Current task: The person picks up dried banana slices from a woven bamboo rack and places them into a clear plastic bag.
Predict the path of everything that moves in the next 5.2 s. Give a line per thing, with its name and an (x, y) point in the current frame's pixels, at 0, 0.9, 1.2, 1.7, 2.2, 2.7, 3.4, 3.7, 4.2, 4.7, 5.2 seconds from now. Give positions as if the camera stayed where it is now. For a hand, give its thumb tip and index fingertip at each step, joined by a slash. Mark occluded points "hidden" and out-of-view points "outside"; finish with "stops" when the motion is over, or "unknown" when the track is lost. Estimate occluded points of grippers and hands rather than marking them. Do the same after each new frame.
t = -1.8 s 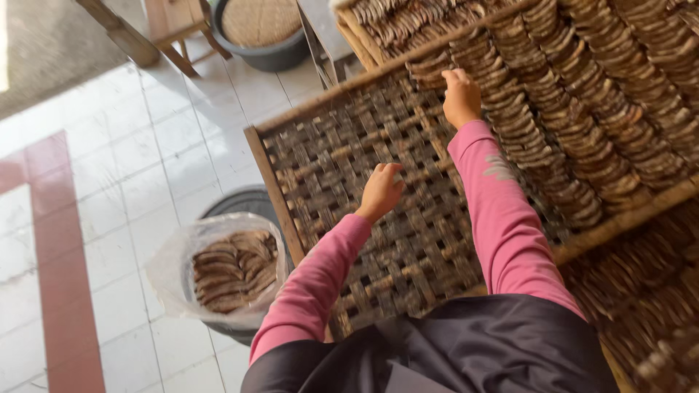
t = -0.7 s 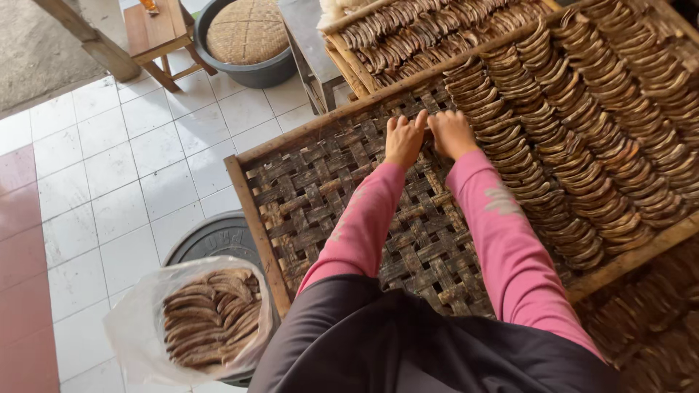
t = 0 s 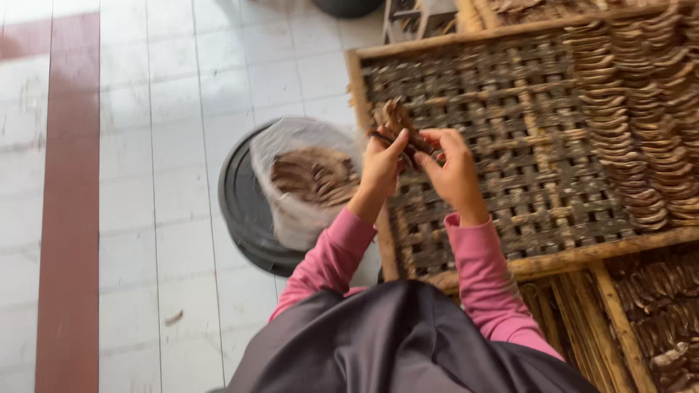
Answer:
first bunch of dried banana slices: (394, 124) (280, 149) (280, 145) (256, 184) (258, 160) (299, 157) (241, 157) (247, 157) (288, 166) (243, 155) (265, 171)
left hand: (402, 130)/(404, 127) (294, 153)/(288, 132) (285, 149)/(281, 130) (267, 206)/(236, 164) (271, 175)/(250, 145) (309, 169)/(299, 136) (253, 164)/(237, 140) (260, 166)/(244, 142) (300, 173)/(289, 149) (273, 165)/(236, 146) (274, 186)/(253, 156)
right hand: (417, 147)/(424, 125) (320, 166)/(315, 139) (310, 164)/(310, 151) (306, 176)/(309, 174) (302, 194)/(301, 183) (320, 162)/(324, 147) (310, 179)/(304, 172) (307, 193)/(317, 192) (315, 166)/(312, 152) (342, 157)/(345, 148) (318, 199)/(324, 193)

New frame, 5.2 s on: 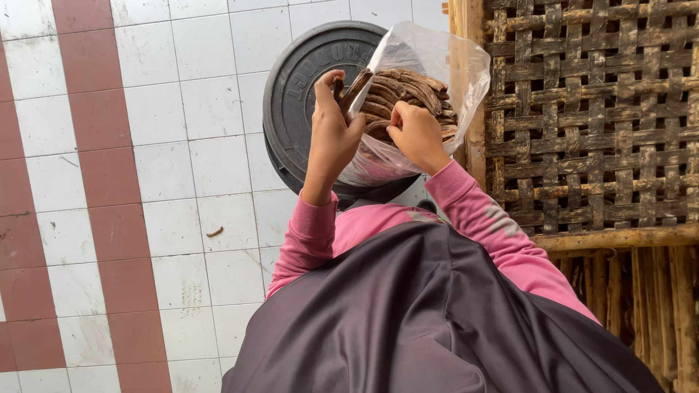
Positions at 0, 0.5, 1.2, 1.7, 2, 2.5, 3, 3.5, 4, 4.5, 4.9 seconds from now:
first bunch of dried banana slices: (349, 92) (371, 85) (345, 91) (385, 88) (411, 107) (403, 123) hidden hidden hidden hidden hidden
left hand: (357, 111)/(337, 73) (385, 87)/(374, 64) (351, 124)/(347, 79) (392, 81)/(396, 62) (394, 99)/(355, 60) (358, 124)/(356, 84) (369, 118)/(363, 81) (374, 113)/(366, 77) (356, 128)/(359, 93) (348, 142)/(353, 104) (353, 142)/(358, 105)
right hand: (390, 130)/(397, 123) (424, 89)/(420, 76) (399, 140)/(397, 133) (414, 108)/(409, 84) (411, 103)/(410, 97) (410, 133)/(406, 129) (377, 141)/(373, 130) (378, 128)/(375, 121) (394, 128)/(397, 114) (391, 123)/(392, 119) (392, 133)/(388, 132)

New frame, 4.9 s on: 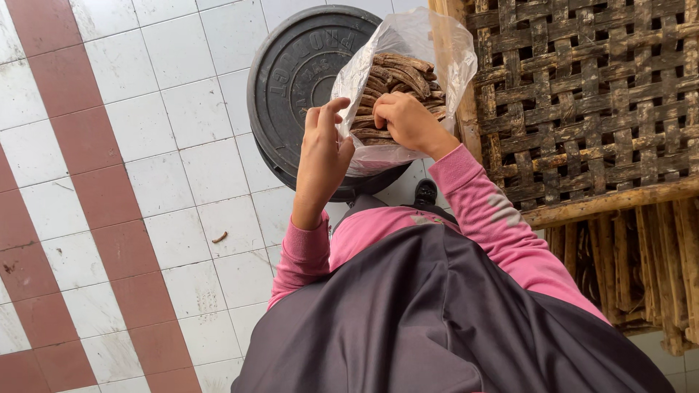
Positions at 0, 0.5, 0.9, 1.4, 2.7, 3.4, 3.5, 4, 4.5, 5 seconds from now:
second bunch of dried banana slices: hidden hidden hidden outside outside (636, 81) (579, 84) (386, 104) (413, 84) (434, 78)
left hand: (344, 140)/(345, 101) (350, 127)/(335, 95) (476, 110)/(474, 74) outside outside (636, 98)/(629, 96) (584, 107)/(582, 95) (403, 113)/(395, 88) (428, 98)/(415, 70) (441, 95)/(428, 74)
right hand: (386, 123)/(381, 123) (378, 113)/(379, 106) (664, 98)/(673, 95) outside outside (669, 119)/(694, 106) (607, 106)/(624, 91) (411, 135)/(408, 125) (412, 140)/(415, 140) (457, 87)/(457, 63)

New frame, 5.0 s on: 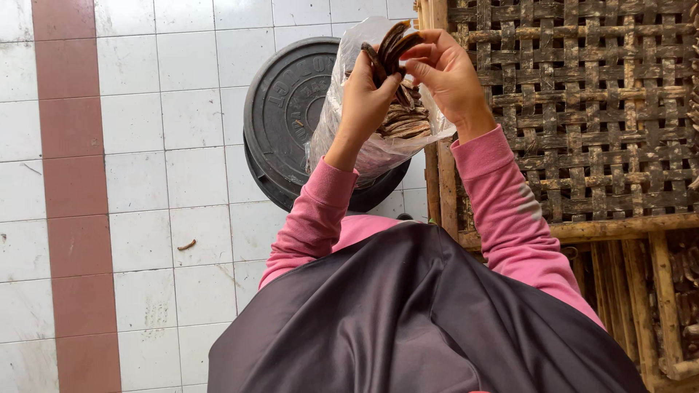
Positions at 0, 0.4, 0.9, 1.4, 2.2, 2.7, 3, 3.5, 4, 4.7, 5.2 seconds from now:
second bunch of dried banana slices: (391, 51) (393, 52) (363, 47) (366, 54) (367, 27) (367, 30) (368, 25) (386, 30) (403, 48) (382, 58) (386, 60)
left hand: (397, 72)/(389, 52) (398, 71)/(392, 50) (363, 65)/(363, 37) (369, 69)/(365, 42) (361, 44)/(359, 29) (384, 50)/(365, 22) (382, 42)/(364, 13) (397, 38)/(383, 9) (402, 54)/(408, 36) (395, 67)/(387, 49) (396, 73)/(391, 46)
right hand: (409, 61)/(411, 42) (426, 47)/(426, 33) (413, 53)/(413, 52) (361, 80)/(361, 75) (376, 89)/(368, 80) (416, 90)/(407, 85) (413, 86)/(411, 78) (404, 66)/(406, 63) (415, 77)/(420, 74) (456, 55)/(456, 53) (397, 88)/(399, 79)

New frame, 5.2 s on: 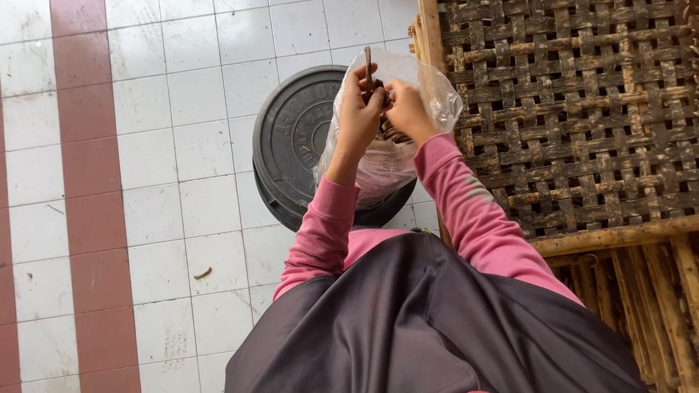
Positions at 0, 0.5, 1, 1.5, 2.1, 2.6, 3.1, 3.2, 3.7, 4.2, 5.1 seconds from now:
second bunch of dried banana slices: (370, 79) (380, 80) (400, 93) (395, 85) hidden hidden hidden hidden hidden hidden hidden
third bunch of dried banana slices: hidden hidden hidden hidden outside outside outside outside outside (656, 107) (414, 165)
left hand: (381, 89)/(374, 65) (394, 89)/(387, 72) (395, 98)/(394, 89) (398, 89)/(394, 81) (388, 104)/(381, 88) (572, 66)/(580, 51) (679, 139)/(694, 129) (680, 140)/(697, 128) (666, 161)/(678, 139) (650, 111)/(643, 98) (404, 176)/(399, 166)
right hand: (385, 102)/(387, 93) (400, 87)/(396, 88) (412, 100)/(422, 89) (456, 92)/(457, 91) (595, 169)/(594, 169) (677, 167)/(694, 169) (677, 150)/outside (680, 148)/outside (686, 154)/outside outside (398, 142)/(398, 133)

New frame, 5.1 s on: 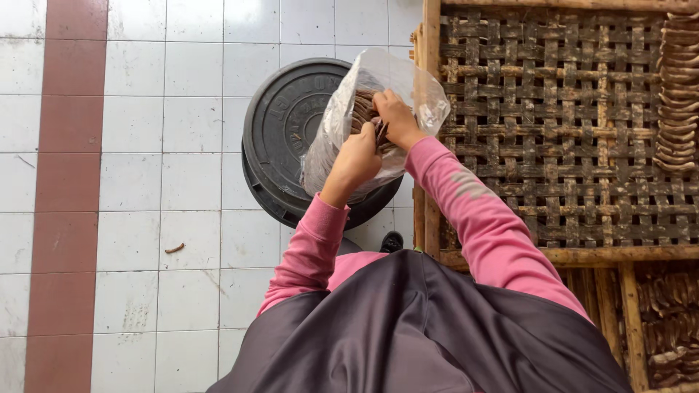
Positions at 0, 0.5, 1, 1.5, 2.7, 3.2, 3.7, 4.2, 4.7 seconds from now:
third bunch of dried banana slices: (378, 131) (407, 85) (375, 126) (372, 118) (381, 121) (376, 120) (384, 126) (376, 126) (390, 117)
left hand: (372, 148)/(368, 137) (416, 78)/(412, 62) (371, 110)/(364, 99) (382, 115)/(375, 100) (385, 115)/(381, 105) (375, 117)/(367, 102) (386, 120)/(377, 107) (376, 118)/(368, 105) (394, 123)/(386, 102)
right hand: (375, 118)/(377, 108) (390, 114)/(398, 87) (405, 116)/(402, 113) (398, 111)/(390, 104) (394, 98)/(390, 101) (389, 126)/(390, 118) (386, 111)/(383, 107) (408, 127)/(404, 122) (398, 115)/(396, 113)

